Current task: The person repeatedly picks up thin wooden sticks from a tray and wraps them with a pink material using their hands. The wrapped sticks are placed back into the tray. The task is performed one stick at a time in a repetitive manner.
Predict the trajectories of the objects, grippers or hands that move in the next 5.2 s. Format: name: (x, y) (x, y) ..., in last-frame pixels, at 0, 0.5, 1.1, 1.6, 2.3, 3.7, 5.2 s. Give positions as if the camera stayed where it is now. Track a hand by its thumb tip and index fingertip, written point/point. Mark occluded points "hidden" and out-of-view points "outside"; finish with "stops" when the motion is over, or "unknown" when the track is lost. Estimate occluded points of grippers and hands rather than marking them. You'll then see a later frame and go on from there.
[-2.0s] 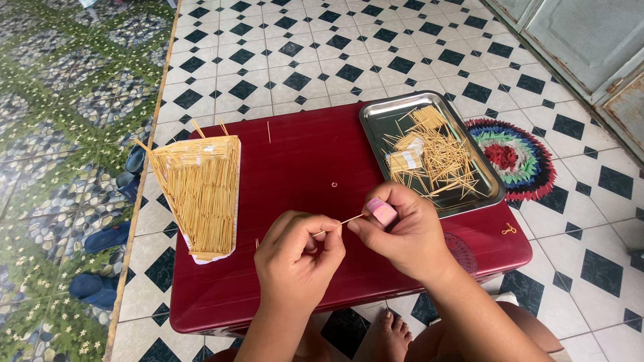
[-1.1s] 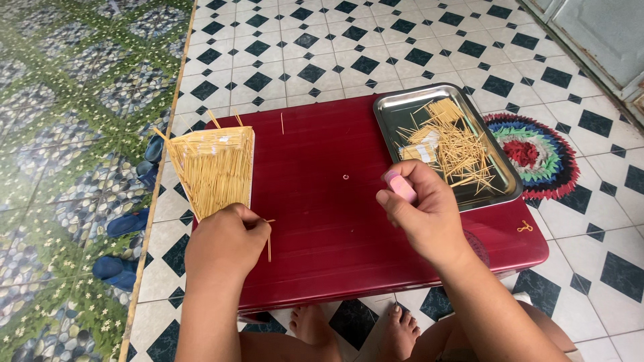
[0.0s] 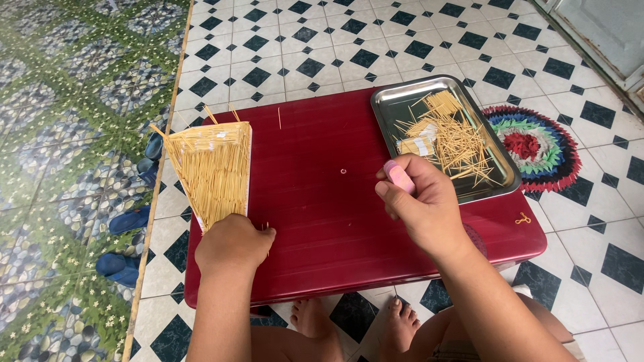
pink nail clipper: (399, 177) (459, 142) (489, 127) (477, 130) (395, 159) (359, 188) (346, 208)
left hand: (266, 235)/(251, 239) (279, 227)/(260, 233) (411, 171)/(409, 173) (393, 177)/(394, 182) (321, 197)/(329, 195) (325, 217)/(333, 209) (330, 216)/(334, 207)
right hand: (379, 186)/(382, 178) (433, 150)/(434, 142) (463, 132)/(465, 129) (452, 139)/(453, 136) (391, 172)/(384, 173) (358, 189)/(361, 206) (343, 210)/(345, 221)

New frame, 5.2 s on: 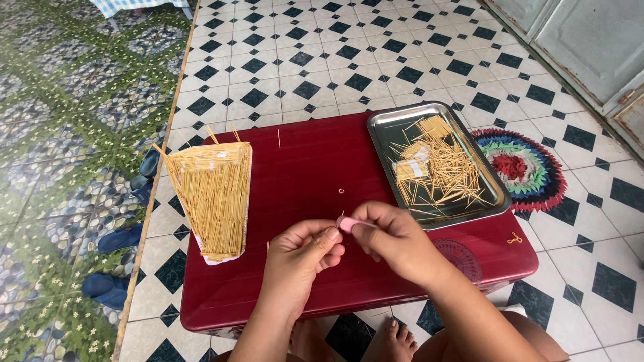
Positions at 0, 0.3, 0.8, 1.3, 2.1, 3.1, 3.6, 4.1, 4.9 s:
pink nail clipper: (352, 224) (357, 215) (361, 211) (365, 206) (366, 200) (354, 228) (354, 229) (377, 195) (376, 195)
wooden toothpick: (338, 225) (338, 230) (341, 226) (339, 229) (326, 227) (342, 225) (341, 226) (279, 234) (265, 252)
left hand: (337, 232)/(339, 224) (336, 233)/(339, 227) (335, 232)/(341, 226) (334, 234)/(332, 221) (325, 224)/(319, 225) (341, 235)/(340, 235) (337, 231)/(340, 238) (275, 243)/(281, 243) (261, 262)/(257, 265)
right hand: (349, 226)/(351, 237) (347, 219)/(353, 230) (352, 213)/(357, 224) (354, 207)/(369, 224) (365, 199)/(370, 216) (345, 230)/(345, 236) (343, 231)/(346, 236) (368, 193)/(382, 215) (377, 201)/(375, 208)

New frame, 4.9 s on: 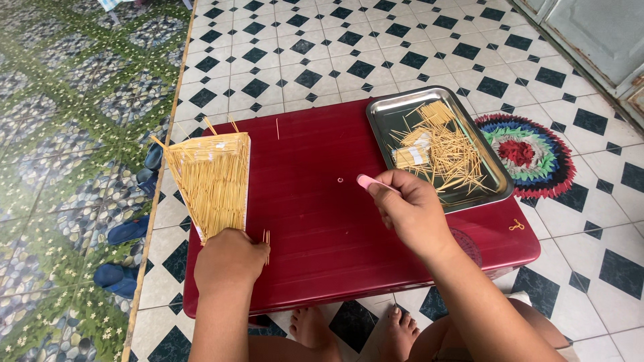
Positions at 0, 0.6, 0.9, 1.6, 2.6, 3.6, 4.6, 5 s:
pink nail clipper: (372, 184) (375, 181) (376, 176) (526, 130) (542, 125) (543, 121) (482, 143) (478, 142)
wooden toothpick: (264, 242) (266, 243) (268, 242) (275, 251) stops
left hand: (259, 253)/(256, 256) (257, 251)/(254, 257) (263, 256)/(260, 261) (441, 177)/(433, 170) (448, 171)/(435, 171) (459, 168)/(459, 168) (465, 160)/(460, 159) (466, 161)/(461, 161)
right hand: (373, 189)/(372, 197) (376, 185)/(374, 192) (379, 181)/(378, 188) (529, 128)/(516, 127) (547, 124)/(531, 122) (547, 120)/(533, 120) (470, 154)/(469, 156) (468, 156)/(467, 157)

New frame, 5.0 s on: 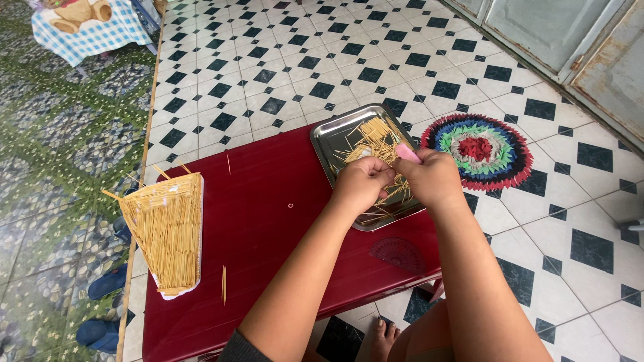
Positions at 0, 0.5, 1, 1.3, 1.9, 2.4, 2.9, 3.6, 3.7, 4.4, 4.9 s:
pink nail clipper: (408, 154) (410, 157) (384, 169) (309, 229) (306, 229) (295, 241) (298, 220) (276, 247) (278, 243) (284, 248) (287, 246)
wooden toothpick: (385, 171) (374, 166) (280, 235) (271, 240) (276, 248) (276, 245) (267, 244) (266, 250) (268, 255) (275, 247) (276, 247)
left hand: (396, 174)/(393, 174) (378, 178)/(377, 178) (284, 247)/(289, 251) (272, 253)/(277, 255) (275, 260)/(279, 265) (271, 259)/(280, 260) (271, 255)/(279, 253) (266, 253)/(269, 254) (271, 256)/(275, 258) (276, 258)/(280, 254) (273, 257)/(280, 256)
right hand: (401, 168)/(402, 168) (402, 168)/(407, 172) (374, 170)/(377, 175) (305, 238)/(301, 239) (299, 233)/(300, 243) (290, 251)/(289, 253) (291, 225)/(294, 233) (280, 254)/(270, 250) (280, 250)/(273, 248) (276, 253)/(285, 262) (278, 252)/(281, 256)

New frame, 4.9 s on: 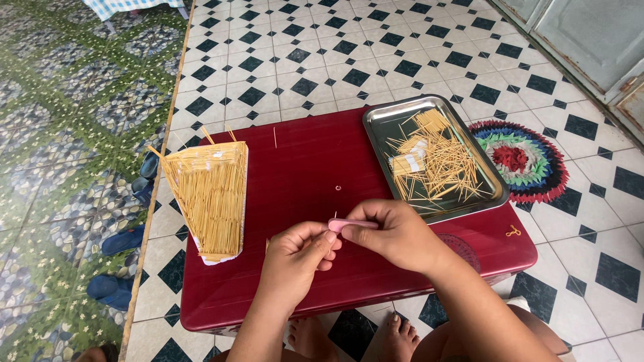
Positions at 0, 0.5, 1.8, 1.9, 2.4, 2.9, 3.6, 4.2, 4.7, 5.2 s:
pink nail clipper: (349, 225) (356, 204) (364, 221) (364, 220) (365, 219) (367, 212) (363, 214) (370, 203) (386, 192) (466, 164)
wooden toothpick: (335, 224) (333, 228) (325, 225) (325, 224) (326, 224) (334, 222) (324, 223) (285, 235) (263, 260) hidden
left hand: (332, 234)/(338, 235) (329, 233)/(340, 232) (327, 224)/(310, 231) (326, 223)/(309, 231) (326, 225)/(309, 231) (317, 226)/(324, 226) (325, 226)/(322, 222) (282, 236)/(283, 221) (260, 256)/(259, 251) (294, 231)/(295, 230)
right hand: (340, 230)/(342, 235) (349, 209)/(351, 218) (345, 228)/(354, 226) (343, 228)/(354, 227) (346, 227)/(353, 227) (347, 223)/(358, 224) (344, 227)/(360, 234) (353, 216)/(353, 216) (366, 202)/(369, 203) (453, 167)/(455, 172)

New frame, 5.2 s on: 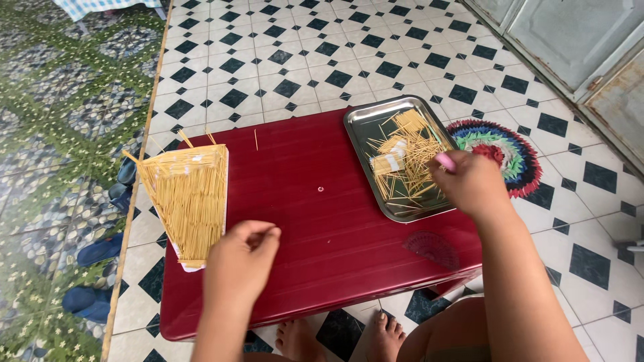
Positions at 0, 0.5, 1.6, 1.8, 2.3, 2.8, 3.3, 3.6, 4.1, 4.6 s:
pink nail clipper: (445, 162) (431, 176) (429, 177) (429, 177) (421, 187) (418, 183) (419, 180) (427, 178) (393, 179) (392, 180)
left hand: (277, 233)/(278, 231) (316, 240)/(319, 240) (316, 239)/(320, 241) (317, 239)/(320, 241) (317, 240)/(320, 242) (317, 242)/(322, 245) stops
right hand: (432, 165)/(435, 170) (429, 184)/(430, 177) (426, 186)/(436, 190) (426, 186)/(434, 188) (419, 199)/(423, 203) (413, 190)/(423, 200) (411, 188)/(418, 192) (424, 189)/(433, 196) (383, 186)/(396, 182) (391, 190)/(399, 187)

